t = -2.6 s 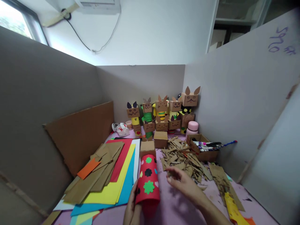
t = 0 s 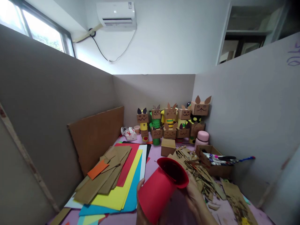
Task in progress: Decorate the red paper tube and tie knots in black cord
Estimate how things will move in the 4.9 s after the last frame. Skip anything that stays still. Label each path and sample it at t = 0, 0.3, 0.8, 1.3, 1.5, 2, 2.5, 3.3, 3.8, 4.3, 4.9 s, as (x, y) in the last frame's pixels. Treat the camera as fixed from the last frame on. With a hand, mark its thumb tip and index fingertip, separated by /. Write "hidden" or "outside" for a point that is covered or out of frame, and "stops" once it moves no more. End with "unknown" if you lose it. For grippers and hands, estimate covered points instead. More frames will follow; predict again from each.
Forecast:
decorated red paper tube figure with cardboard head: (164, 184) (167, 188) (164, 181) (162, 185) (162, 183) (161, 177) (162, 177) (162, 175) (162, 175) (163, 176) (166, 179)
right hand: (178, 169)/(180, 168) (185, 164)/(185, 164) (174, 157)/(177, 150) (165, 158)/(167, 146) (164, 159)/(165, 147) (162, 155)/(164, 145) (173, 157)/(171, 153) unknown

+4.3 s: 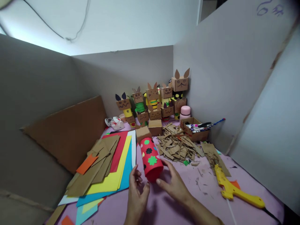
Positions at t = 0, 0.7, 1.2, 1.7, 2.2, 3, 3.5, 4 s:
left hand: (148, 179)/(139, 166) (160, 186)/(150, 168) (160, 182)/(147, 163) (160, 178)/(151, 162) unknown
right hand: (158, 179)/(161, 159) (162, 166)/(165, 156) (164, 164)/(166, 155) (161, 178)/(162, 170) (158, 175)/(160, 169) (156, 184)/(155, 174) (209, 180)/(204, 168) (240, 193)/(235, 178)

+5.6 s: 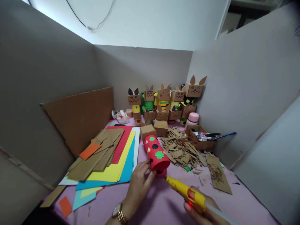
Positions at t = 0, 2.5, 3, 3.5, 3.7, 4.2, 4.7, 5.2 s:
yellow hot glue gun: (191, 196) hidden (190, 188) (216, 185) (223, 184) (228, 192) stops
left hand: (155, 170)/(155, 168) (157, 171)/(158, 169) (157, 171)/(158, 169) (157, 171)/(157, 169) (157, 170)/(157, 168) (157, 169)/(157, 167) (157, 169)/(158, 166) (158, 173)/(154, 161)

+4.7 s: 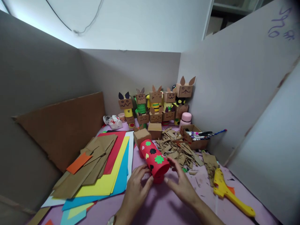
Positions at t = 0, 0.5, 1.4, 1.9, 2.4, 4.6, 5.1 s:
left hand: (153, 177)/(153, 173) (154, 181)/(149, 168) unknown
right hand: (166, 178)/(168, 159) (169, 165)/(167, 159) (166, 169)/(165, 161) (166, 170)/(165, 162) (167, 172)/(165, 163) (155, 195)/(152, 181) (158, 192)/(157, 178)

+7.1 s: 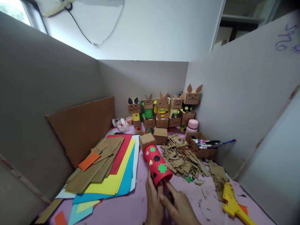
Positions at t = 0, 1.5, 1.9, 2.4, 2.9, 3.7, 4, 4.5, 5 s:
left hand: (158, 181)/(151, 171) (162, 186)/(152, 173) (159, 182)/(152, 172) stops
right hand: (159, 194)/(161, 181) (164, 191)/(163, 181) stops

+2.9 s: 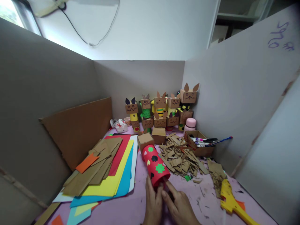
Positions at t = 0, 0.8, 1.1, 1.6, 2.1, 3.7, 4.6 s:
right hand: (163, 191)/(163, 180) (163, 191)/(163, 180) (163, 191)/(163, 180) (163, 191)/(163, 180) (163, 191)/(163, 180) (167, 185)/(168, 174) (166, 183)/(164, 173)

